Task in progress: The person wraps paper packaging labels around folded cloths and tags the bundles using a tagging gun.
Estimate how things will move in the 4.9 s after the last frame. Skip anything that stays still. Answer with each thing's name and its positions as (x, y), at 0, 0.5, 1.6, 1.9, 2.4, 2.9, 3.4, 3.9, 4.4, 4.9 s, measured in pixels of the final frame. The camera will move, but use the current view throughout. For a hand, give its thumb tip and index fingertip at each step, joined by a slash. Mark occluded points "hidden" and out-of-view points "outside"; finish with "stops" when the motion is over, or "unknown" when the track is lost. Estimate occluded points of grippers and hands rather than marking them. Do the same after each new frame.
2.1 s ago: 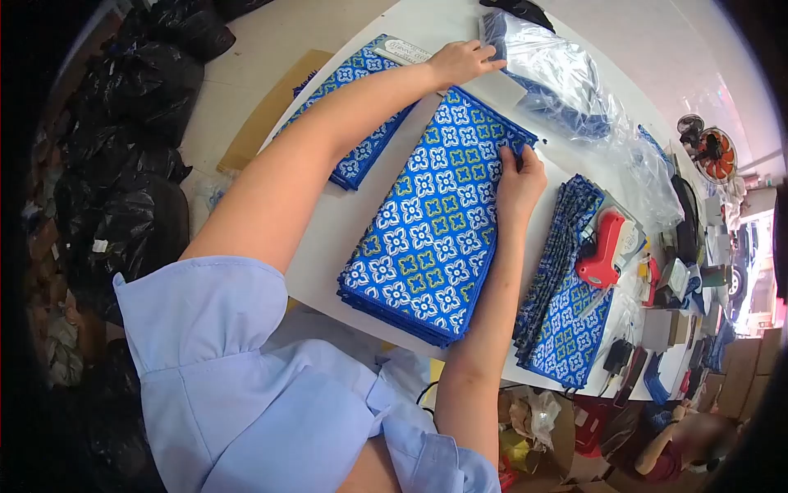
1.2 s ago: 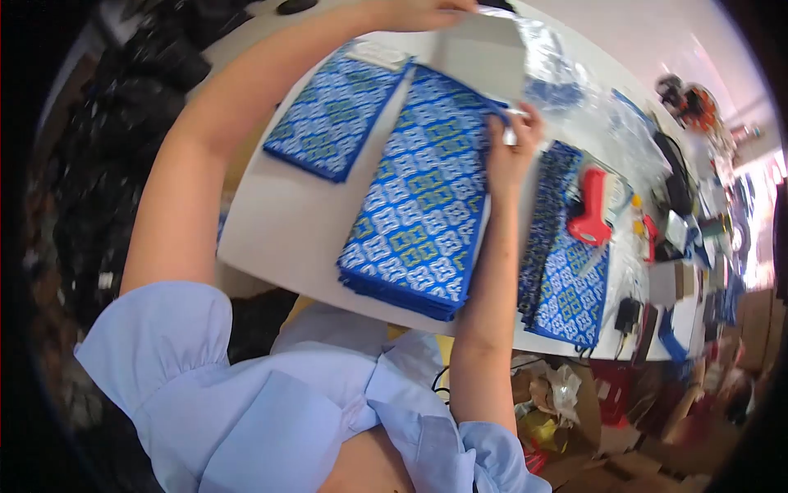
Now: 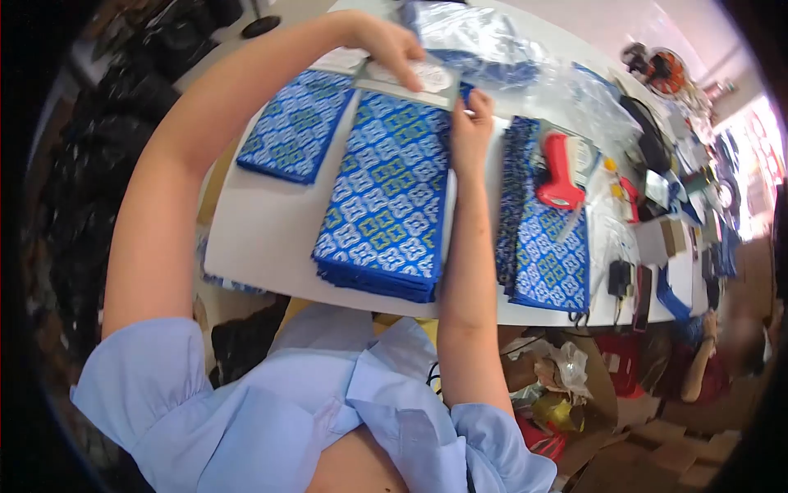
grey paper packaging label: (412, 79) (406, 86) (410, 84) (408, 86) (410, 82) (406, 72) (389, 84) (398, 82) (394, 49) (400, 34)
blue patterned folded cloth: (392, 182) (388, 186) (384, 183) (388, 183) (385, 189) (388, 182) (384, 185) (391, 180) (394, 162) (385, 154)
left hand: (416, 94)/(409, 82) (402, 102)/(428, 76) (415, 98)/(429, 76) (409, 96)/(426, 79) (416, 88)/(430, 63) (367, 39)/(380, 56) (403, 54)/(400, 42) (412, 80)/(415, 76) (414, 51)/(414, 44) (349, 2)/(371, 14)
right hand: (456, 95)/(458, 97) (457, 86)/(449, 86) (455, 85)/(449, 90) (459, 87)/(454, 88) (438, 92)/(434, 86) (438, 87)/(435, 83) (422, 92)/(420, 87) (454, 40)/(432, 41) (433, 61)/(430, 61) (440, 56)/(436, 55)

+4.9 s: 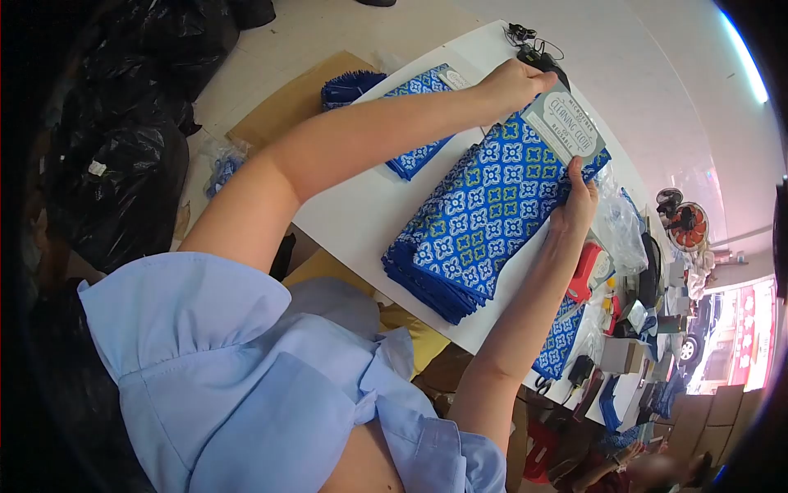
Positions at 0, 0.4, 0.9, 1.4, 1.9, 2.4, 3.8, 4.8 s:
grey paper packaging label: (564, 126) (557, 129) (551, 129) (536, 134) (506, 86) (466, 36) (585, 314) (592, 257)
blue patterned folded cloth: (499, 197) (493, 206) (493, 209) (495, 210) (511, 180) (526, 150) (562, 357) (571, 316)
red tagging gun: (585, 272) (585, 272) (585, 272) (585, 272) (585, 272) (585, 272) hidden (605, 337)
left hand: (556, 82)/(556, 96) (540, 75)/(549, 93) (534, 78)/(534, 92) (534, 124)/(535, 103) unknown
right hand: (577, 158)/(571, 153) (570, 165)/(567, 158) (565, 165)/(563, 158) (560, 158)/(556, 153) unknown

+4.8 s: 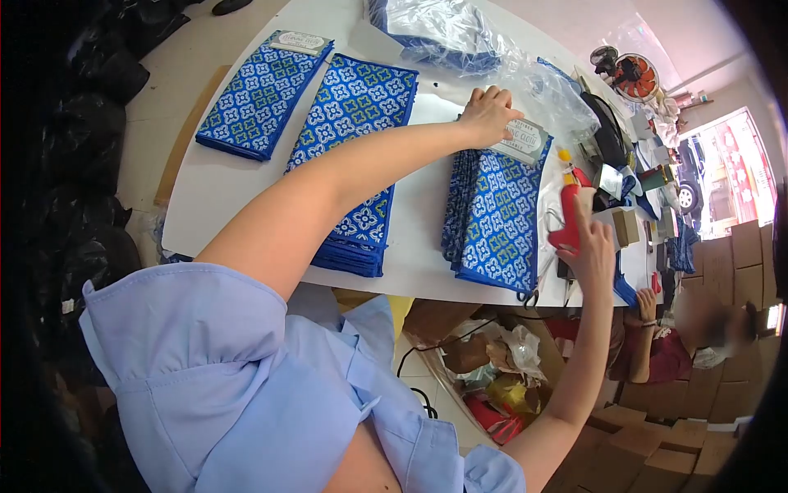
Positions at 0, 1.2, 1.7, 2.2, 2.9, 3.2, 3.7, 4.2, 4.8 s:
grey paper packaging label: (517, 138) (510, 139) (520, 141) (519, 141) (502, 135) stops
blue patterned folded cloth: (505, 216) (500, 228) (489, 229) (498, 240) (499, 217) stops
red tagging gun: (570, 222) (489, 192) (489, 189) (485, 185) (518, 147) (516, 151) stops
left hand: (510, 138)/(521, 118) (505, 140)/(514, 120) (513, 142)/(522, 117) (508, 141)/(515, 108) (495, 118)/(515, 92) (433, 105)/(447, 78) (310, 110)/(314, 89) (91, 401)/(115, 361) (59, 323)/(79, 281)
right hand: (565, 248)/(583, 194) (517, 222)/(495, 174) (467, 269)/(473, 222) (489, 201)/(498, 165) (509, 138)/(547, 147) (512, 134)/(555, 136) (461, 115)/(479, 97) (295, 169)/(305, 131) (298, 167)/(304, 131)

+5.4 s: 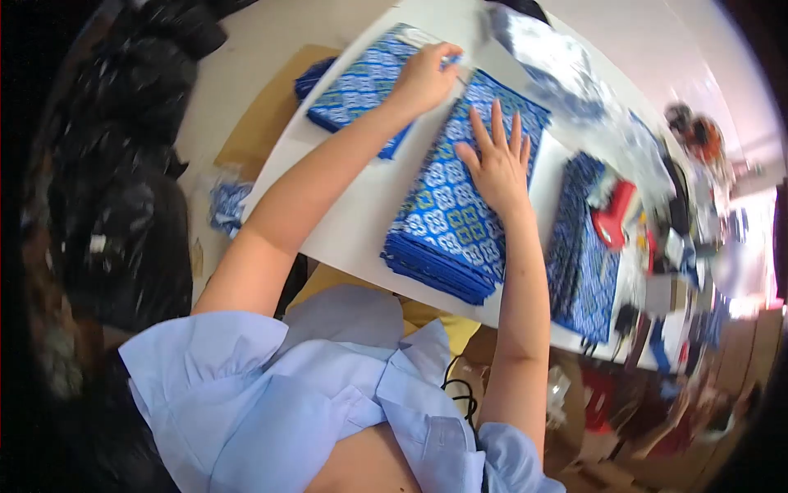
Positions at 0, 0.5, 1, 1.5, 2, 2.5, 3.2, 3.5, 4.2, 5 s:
thick stack of blue patterned cloths: (468, 185) (475, 187) (483, 188) (483, 192) (483, 214) (485, 216) (482, 218) (477, 218) (480, 217) (516, 227)
stack of blue patterned cloths: hidden hidden hidden hidden hidden hidden hidden hidden (426, 193) (424, 211)
left hand: (459, 69)/(461, 56) (476, 105)/(458, 96) (487, 89)/(488, 115) (502, 131)/(464, 100) (554, 142)/(524, 94) (537, 125)/(523, 97) (531, 121)/(537, 108) (542, 125)/(539, 112) (497, 118)/(481, 87) (479, 109)/(465, 100)
right hand: (461, 144)/(481, 110) (518, 137)/(523, 123) (517, 161)/(525, 150) (525, 158)/(524, 151) (573, 133)/(544, 113) (544, 132)/(571, 125) (546, 138)/(578, 133) (544, 141)/(580, 136) (538, 140)/(571, 130) (557, 160)/(557, 153)

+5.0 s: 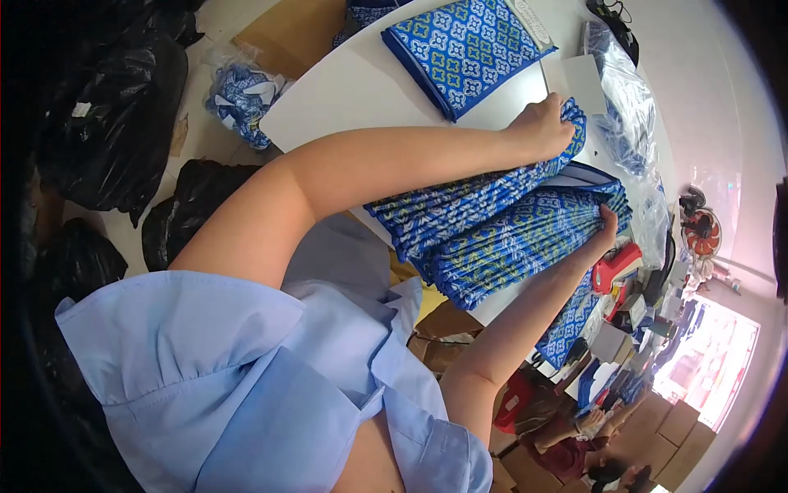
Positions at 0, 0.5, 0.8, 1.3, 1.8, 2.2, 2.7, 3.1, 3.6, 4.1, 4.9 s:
thick stack of blue patterned cloths: (532, 237) (533, 237) (611, 235) (622, 269) (605, 389) (601, 364) (628, 343) (637, 330) (580, 295) (564, 268) (537, 293)
stack of blue patterned cloths: (474, 197) (472, 191) (477, 174) (495, 178) (517, 191) (524, 169) stops
left hand: (565, 126)/(552, 105) (556, 111)/(550, 92) (540, 86)/(538, 64) (589, 106)/(594, 93) (555, 112)/(557, 101) (631, 328)/(614, 321) (645, 365)/(667, 349) (651, 328)/(666, 286) (652, 187)/(669, 228) (552, 355)/(626, 271) (507, 329)/(581, 261)
right hand: (602, 207)/(603, 198) (605, 214)/(610, 206) (669, 236)/(708, 251) (715, 283)/(722, 273) (640, 403)/(645, 393) (683, 366)/(695, 355) (675, 335)/(700, 327) (671, 321)/(701, 313) (623, 294)/(703, 261) (527, 251)/(594, 217) (591, 337)/(627, 322)

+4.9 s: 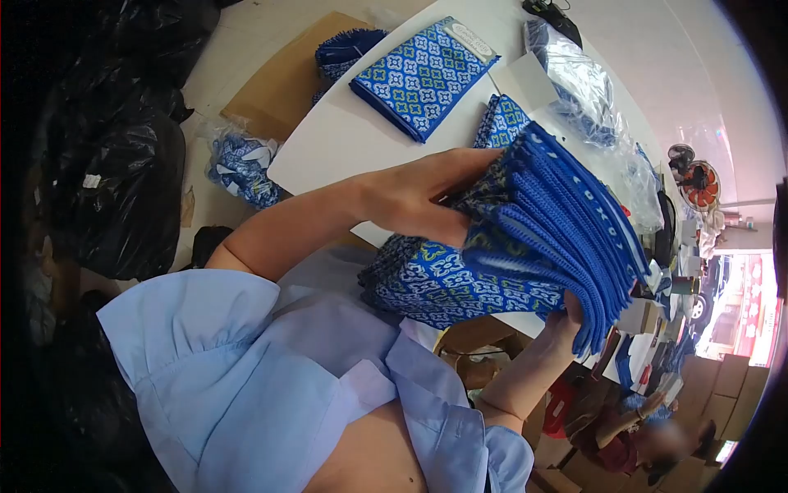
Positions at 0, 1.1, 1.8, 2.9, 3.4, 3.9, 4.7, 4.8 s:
thick stack of blue patterned cloths: (511, 246) (584, 257) (589, 190) (516, 186) (515, 185) (521, 186) (519, 170) (519, 170)
left hand: (472, 257)/(524, 196) (618, 300)/(633, 160) (524, 261)/(528, 223) (481, 231)/(465, 225) (478, 224)/(465, 219) (479, 237)/(464, 221) (479, 260)/(493, 226) (488, 276)/(502, 249)
right hand: (584, 281)/(620, 263) (693, 275)/(708, 258) (658, 125)/(641, 122) (554, 126)/(523, 141) (559, 126)/(532, 136) (561, 131)/(563, 127) (479, 168)/(483, 132) (493, 162)/(496, 126)

